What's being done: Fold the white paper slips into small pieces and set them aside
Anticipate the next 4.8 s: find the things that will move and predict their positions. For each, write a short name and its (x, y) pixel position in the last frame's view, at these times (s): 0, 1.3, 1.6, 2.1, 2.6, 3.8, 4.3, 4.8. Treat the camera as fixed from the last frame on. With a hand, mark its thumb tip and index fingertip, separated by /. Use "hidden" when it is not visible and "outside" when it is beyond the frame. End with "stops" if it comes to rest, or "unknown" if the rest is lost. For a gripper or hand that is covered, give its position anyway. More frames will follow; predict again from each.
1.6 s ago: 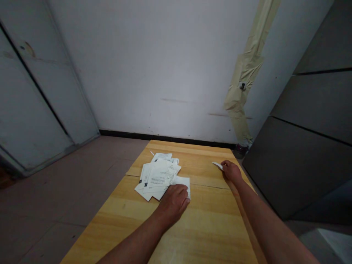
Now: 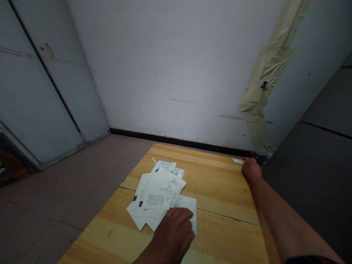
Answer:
white printed paper slip: (186, 210) (195, 217) (195, 214) (198, 214) (195, 212) (196, 208) (196, 209) (195, 211)
left hand: (190, 231)/(192, 236) (189, 235)/(195, 240) (184, 228)/(192, 235) (182, 221)/(193, 201) (184, 228)/(191, 228) (186, 232)/(195, 216) (187, 232)/(196, 218) (188, 235)/(195, 222)
right hand: (245, 163)/(241, 159) (210, 240)/(201, 238) (214, 239)/(203, 232) (207, 215)/(210, 226) (204, 213)/(205, 220) (211, 210)/(208, 210) (208, 207)/(206, 211) (206, 206)/(206, 210)

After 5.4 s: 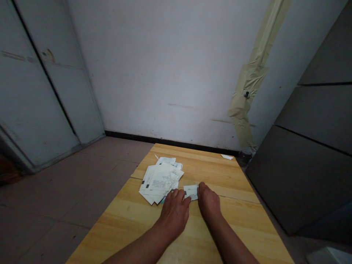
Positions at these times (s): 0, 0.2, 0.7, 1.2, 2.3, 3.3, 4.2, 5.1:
left hand: (186, 207)/(190, 202) (186, 207)/(191, 202) (186, 209)/(191, 203) (187, 209)/(193, 204) (186, 207)/(192, 205) (189, 204)/(189, 194) (186, 202)/(189, 197) (186, 200)/(189, 201)
right hand: (200, 188)/(199, 192) (200, 188)/(199, 191) (200, 188)/(201, 189) (203, 191)/(200, 192) (202, 196)/(195, 188) (193, 205)/(192, 209) (194, 200)/(192, 202) (191, 207)/(190, 204)

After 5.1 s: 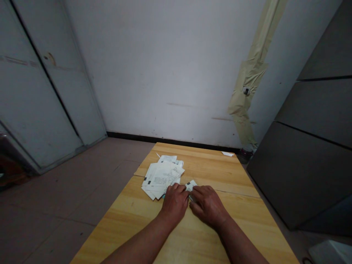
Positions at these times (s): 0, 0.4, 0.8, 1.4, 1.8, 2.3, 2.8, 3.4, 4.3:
white printed paper slip: (191, 188) (192, 190) (193, 191) (194, 195) (193, 194) (194, 192) stops
left hand: (187, 196)/(190, 197) (188, 199)/(192, 197) (190, 208)/(197, 203) (190, 200)/(194, 198) (191, 204)/(193, 201) (185, 195)/(190, 191) (189, 200)/(193, 202) (188, 202)/(192, 201) (189, 203)/(191, 200)

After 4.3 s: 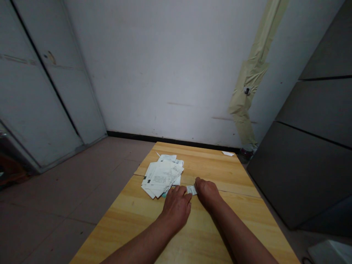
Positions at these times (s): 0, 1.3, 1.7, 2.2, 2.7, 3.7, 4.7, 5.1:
left hand: (189, 202)/(192, 200) (189, 202)/(193, 199) (189, 203)/(193, 201) (189, 203)/(194, 201) (187, 198)/(187, 193) (191, 201)/(191, 201) (190, 203)/(190, 206) (189, 204)/(190, 208)
right hand: (199, 186)/(197, 186) (198, 192)/(199, 186) (208, 193)/(201, 183) (203, 197)/(192, 182) (203, 196)/(194, 181) (203, 194)/(198, 195) (200, 196)/(198, 199) (200, 192)/(200, 195)

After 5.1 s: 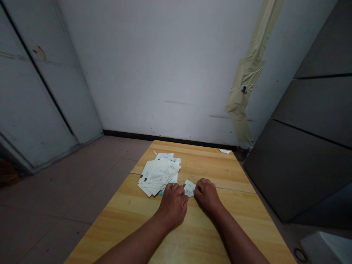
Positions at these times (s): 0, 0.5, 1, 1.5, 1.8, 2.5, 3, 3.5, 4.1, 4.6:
left hand: (186, 201)/(187, 205) (186, 200)/(187, 205) (188, 202)/(190, 201) (188, 202)/(191, 202) (189, 202)/(192, 201) (189, 204)/(191, 203) (189, 204)/(192, 202) (190, 204)/(192, 201) (185, 202)/(193, 196) (181, 193)/(190, 193)
right hand: (197, 189)/(197, 193) (197, 190)/(197, 192) (197, 191)/(197, 192) (201, 191)/(197, 187) (204, 192)/(198, 185) (206, 188)/(202, 191) (201, 189)/(202, 196) (199, 195)/(195, 198) (197, 192)/(191, 193) (200, 192)/(193, 191)

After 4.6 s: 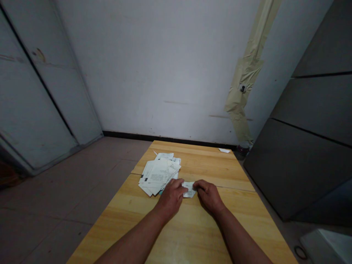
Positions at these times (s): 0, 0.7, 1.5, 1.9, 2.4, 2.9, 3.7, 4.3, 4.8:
left hand: (181, 193)/(190, 192) (188, 200)/(193, 200) (187, 195)/(188, 200) (187, 193)/(186, 199) (184, 200)/(188, 201) (185, 195)/(186, 199) (186, 193)/(186, 196) (185, 193)/(187, 195) (187, 194)/(193, 195)
right hand: (200, 191)/(193, 190) (199, 194)/(195, 199) (199, 199)/(196, 200) (198, 198)/(197, 199) (199, 201)/(195, 200) (196, 195)/(195, 198) (197, 195)/(196, 195) (197, 196)/(196, 196) (199, 198)/(196, 197)

